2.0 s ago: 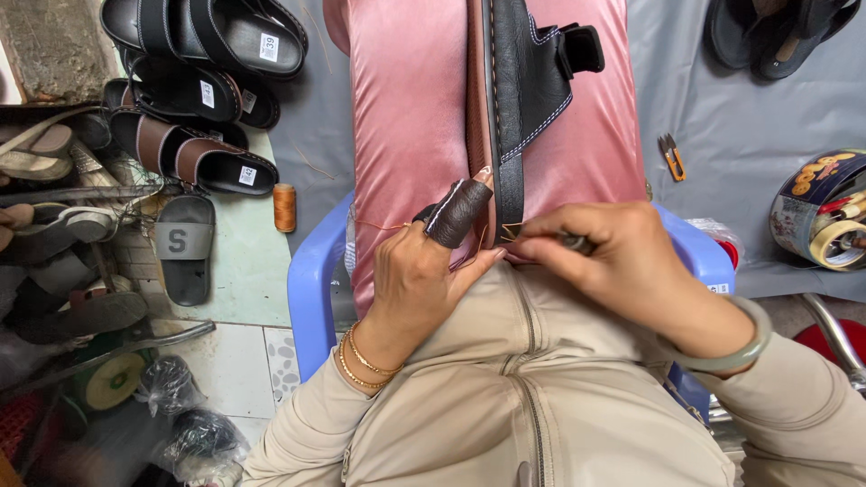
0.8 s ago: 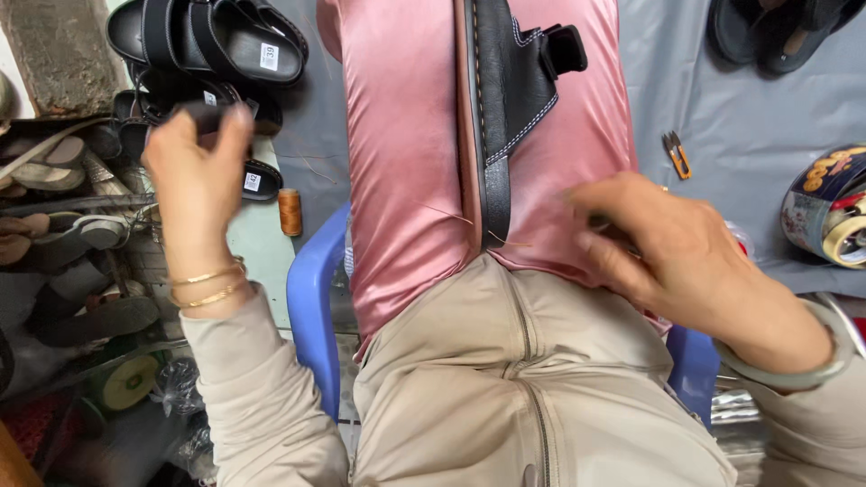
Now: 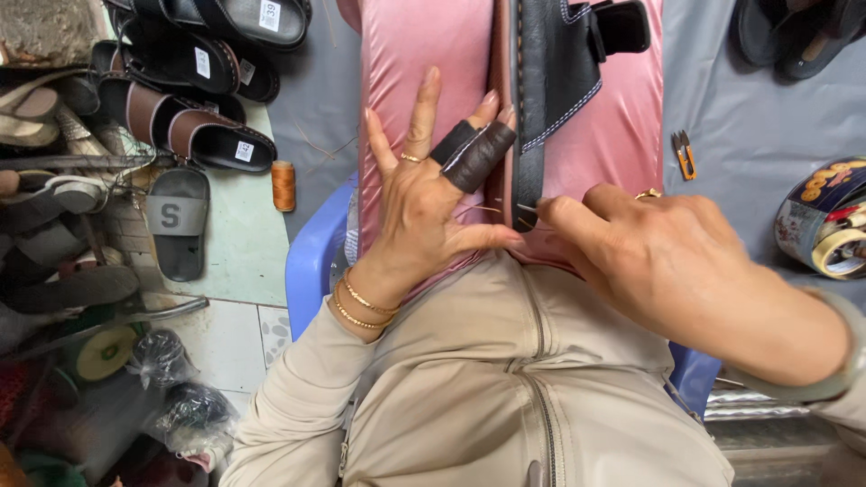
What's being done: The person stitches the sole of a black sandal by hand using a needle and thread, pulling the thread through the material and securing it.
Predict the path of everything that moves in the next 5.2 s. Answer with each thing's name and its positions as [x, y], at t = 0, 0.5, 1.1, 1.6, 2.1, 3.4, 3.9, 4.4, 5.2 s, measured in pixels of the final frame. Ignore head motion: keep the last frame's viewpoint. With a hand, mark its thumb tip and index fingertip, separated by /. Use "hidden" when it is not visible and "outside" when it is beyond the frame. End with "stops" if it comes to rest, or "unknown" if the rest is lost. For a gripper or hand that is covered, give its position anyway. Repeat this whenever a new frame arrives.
black sandal with brown sole: [544, 74] [557, 87] [537, 93] [543, 97] [551, 118] [552, 112] [541, 119] [536, 116] [528, 125]
stitching awl: [575, 223] [614, 231] [577, 236] [567, 259] [558, 281] [589, 308] [570, 254] [551, 246] [542, 257]
orange thread: [480, 210] [519, 244] [502, 229] [524, 240] [519, 260] [495, 254] [483, 247] [483, 247] [476, 253]
left hand: [529, 247]/[510, 120] [488, 363]/[493, 350] [537, 254]/[479, 210] [511, 332]/[459, 317] [532, 285]/[488, 195] [246, 20]/[280, 31] [504, 278]/[483, 151] [511, 281]/[493, 156] [462, 264]/[444, 217]
right hand: [546, 248]/[573, 220] [592, 244]/[607, 216] [560, 251]/[541, 212] [647, 277]/[621, 283] [523, 288]/[551, 284] [551, 313]/[558, 306] [588, 275]/[540, 242] [551, 255]/[528, 241] [534, 260]/[523, 225]

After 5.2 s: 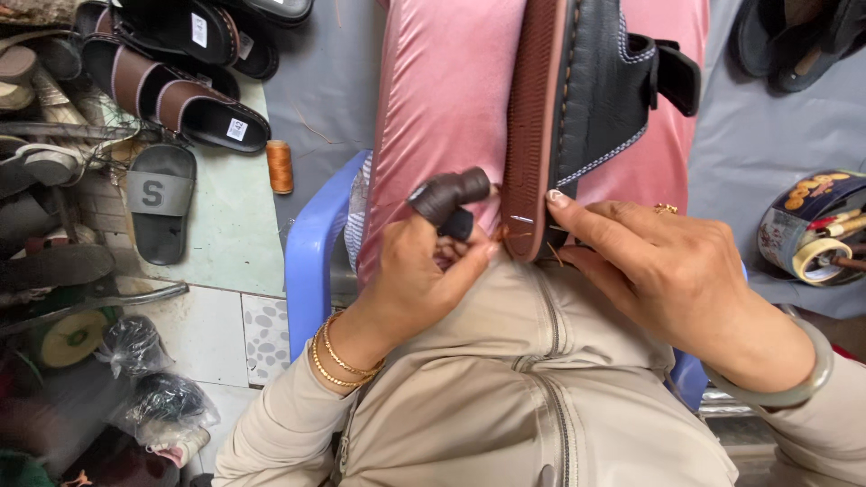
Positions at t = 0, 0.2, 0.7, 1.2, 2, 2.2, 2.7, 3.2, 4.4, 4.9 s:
black sandal with brown sole: [571, 101] [580, 100] [595, 97] [599, 90] [590, 96] [599, 95] [601, 90] [595, 105] [615, 82] [558, 100]
stitching awl: [575, 239] [574, 233] [749, 295] [617, 227] [570, 265] [571, 248] [551, 242] [633, 229] [611, 228] [605, 228]
orange thread: [507, 233] [515, 226] [587, 237] [561, 240] [542, 237] [561, 232] [509, 246] [533, 233] hidden [438, 256]
left hand: [489, 245]/[474, 195] [509, 245]/[496, 228] [556, 255]/[471, 267] [539, 263]/[519, 190] [469, 296]/[454, 275] [477, 317]/[493, 302] outside outside outside [119, 362]/[148, 332]
right hand: [565, 243]/[558, 205] [565, 243]/[558, 208] [743, 311]/[709, 260] [582, 246]/[585, 245] [559, 252]/[574, 248] [581, 233]/[597, 249] [555, 220]/[574, 244] [599, 240]/[602, 217] [566, 233]/[571, 204] [569, 224]/[564, 209]

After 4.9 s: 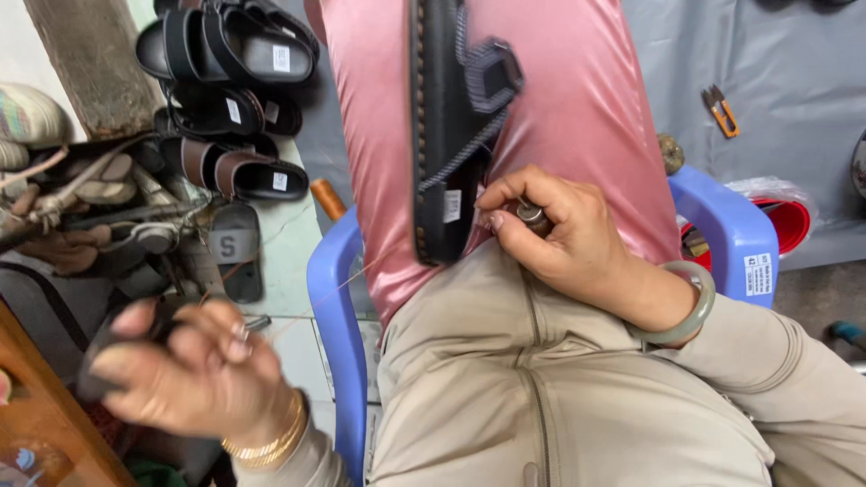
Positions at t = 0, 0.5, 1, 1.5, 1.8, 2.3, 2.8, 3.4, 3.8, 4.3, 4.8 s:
black sandal with brown sole: [453, 108] [495, 89] [508, 61] [537, 11] [514, 57] [512, 90] [520, 81] [530, 87] [522, 101] [520, 71] [522, 71]
stitching awl: [530, 214] [851, 101] [762, 115] [732, 101] [807, 93] [623, 233] [545, 234] [568, 218] [663, 214] [795, 137] [791, 134]
orange thread snips: [721, 111] [721, 111] [733, 106] [725, 102] [807, 20] [583, 204] [540, 207] [560, 203] [615, 215] [766, 86] hidden
orange thread: [372, 264] hidden hidden hidden hidden [384, 252] [387, 247] [395, 246] [461, 247] [455, 248] hidden
left hand: [113, 366]/[144, 347] [396, 239]/[395, 224] [502, 231]/[486, 225] [557, 175]/[546, 172] [530, 194]/[523, 190] [508, 218]/[488, 213] [511, 216]/[490, 216] [521, 211]/[497, 213] [468, 223]/[464, 230] [474, 259]/[430, 273] [255, 170]/[241, 183]
right hand: [495, 216]/[488, 203] [801, 69]/[781, 72] [753, 119]/[746, 116] [719, 111]/[733, 114] [815, 17]/[817, 5] [595, 199]/[591, 191] [570, 193]/[576, 225] [559, 226]/[591, 205] [617, 241]/[619, 209] [771, 92]/[783, 84] [782, 102]/[783, 101]

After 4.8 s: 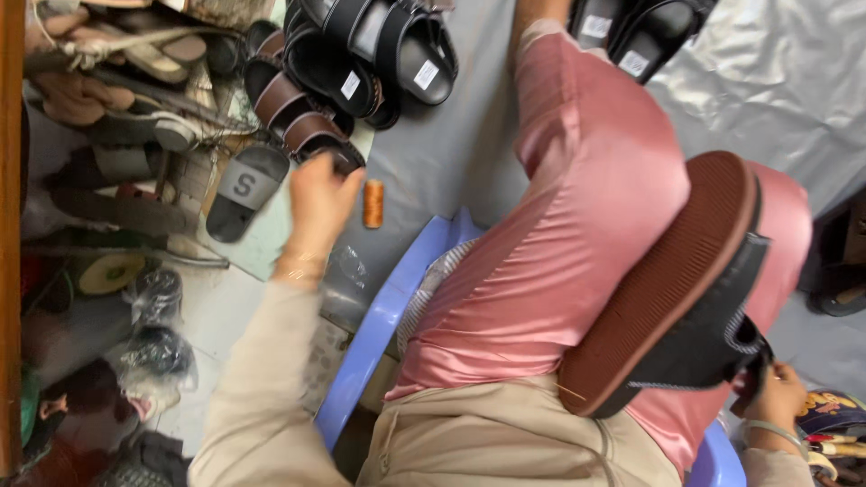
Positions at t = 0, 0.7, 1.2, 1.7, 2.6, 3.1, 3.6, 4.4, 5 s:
black sandal with brown sole: [677, 291] [677, 291] [677, 291] [677, 291] [633, 319] [637, 333] [651, 336] stops
stitching awl: [751, 386] [770, 409] [797, 444] outside [676, 477] [648, 465] [645, 461] [610, 447] [630, 455]
orange thread: hidden hidden hidden outside [588, 465] [568, 424] [568, 424] [551, 480] [557, 415]
left hand: [359, 175]/[339, 177] [396, 157]/[389, 160] [407, 170]/[403, 162] outside/[608, 485] [570, 435]/[538, 392] [540, 416]/[555, 343] [567, 457]/[602, 352] outside/[535, 480] [577, 449]/[531, 404]

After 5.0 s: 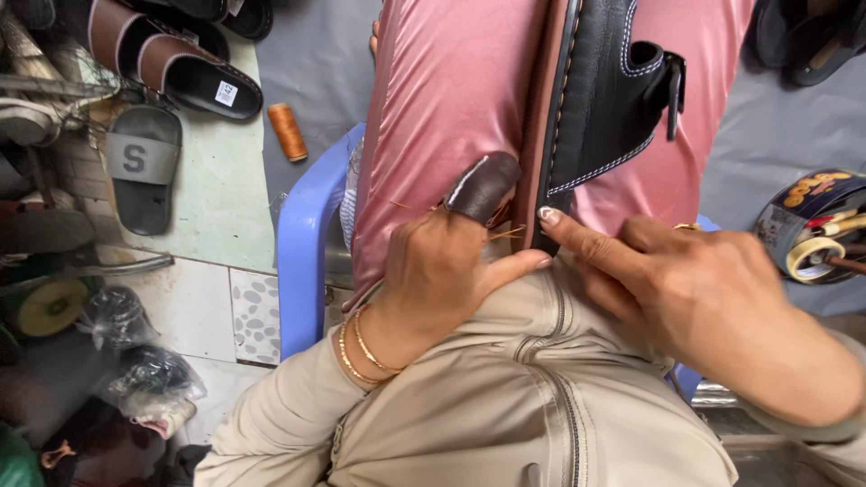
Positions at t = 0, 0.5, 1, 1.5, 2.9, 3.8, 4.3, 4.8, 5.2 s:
black sandal with brown sole: [589, 101] [582, 112] [604, 107] [612, 99] [587, 74] stops
stitching awl: [602, 246] [631, 313] [657, 275] hidden [674, 252] [670, 277] [693, 325] [690, 326] [632, 336]
orange thread: [503, 233] [531, 236] [564, 243] hidden hidden [600, 260] [604, 310] [587, 305] [561, 315]
left hand: [543, 270]/[473, 236] [519, 271]/[441, 268] [515, 265]/[473, 197] [538, 250]/[536, 172] [694, 202]/[728, 97] [586, 324]/[504, 321] [567, 339]/[525, 305] [537, 337]/[465, 321] [555, 334]/[488, 325]
right hand: [572, 275]/[555, 215] [657, 342]/[624, 290] [611, 297]/[622, 250] [775, 260]/[775, 248] [649, 215]/[647, 213] [641, 262]/[652, 265] [639, 309]/[648, 315] [635, 305]/[640, 304] [574, 334]/[576, 318]

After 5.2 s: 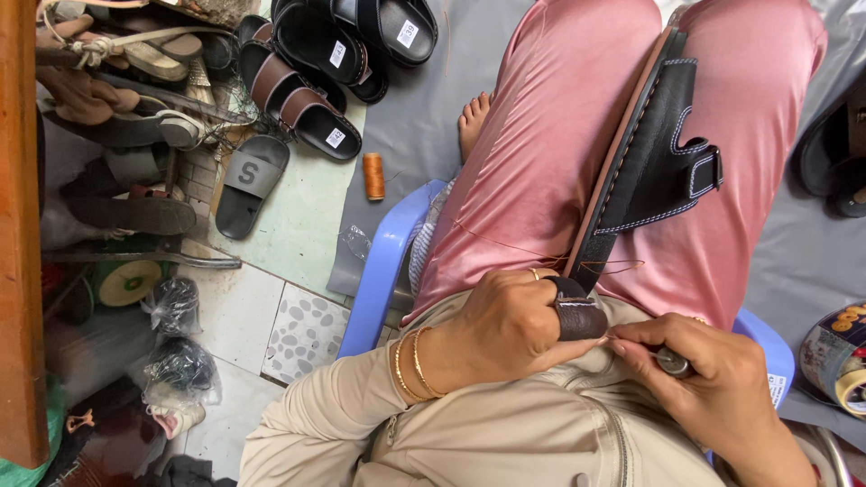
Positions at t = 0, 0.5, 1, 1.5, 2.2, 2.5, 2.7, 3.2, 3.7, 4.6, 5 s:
black sandal with brown sole: [647, 156] [647, 156] [647, 156] [640, 168] [641, 168] [640, 166] [641, 165] [637, 175] [651, 170] [644, 160] [652, 164]
stitching awl: [668, 360] [751, 340] [691, 319] [634, 300] [614, 296] [614, 293] [618, 291] [610, 294] [666, 275] stops
orange thread: [606, 337] [637, 271] [594, 265] [572, 272] [524, 308] [532, 295] [534, 290] [533, 306] [564, 270] stops
left hand: [601, 346]/[544, 328] [581, 321]/[527, 303] [591, 266]/[600, 230] [551, 272]/[532, 258] [503, 380]/[479, 355] [489, 387]/[483, 375] [489, 321]/[471, 338] [534, 327]/[517, 344] [471, 258]/[471, 257] [573, 288]/[590, 172] [591, 301]/[612, 185]
right hand: [617, 352]/[619, 339] [690, 319]/[690, 318] [647, 295]/[647, 296] [608, 275]/[612, 288] [602, 280]/[607, 290] [601, 278]/[607, 289] [602, 276]/[611, 288] [594, 278]/[608, 293] [639, 270]/[647, 256] [674, 287]/[617, 249] [676, 298]/[620, 260]

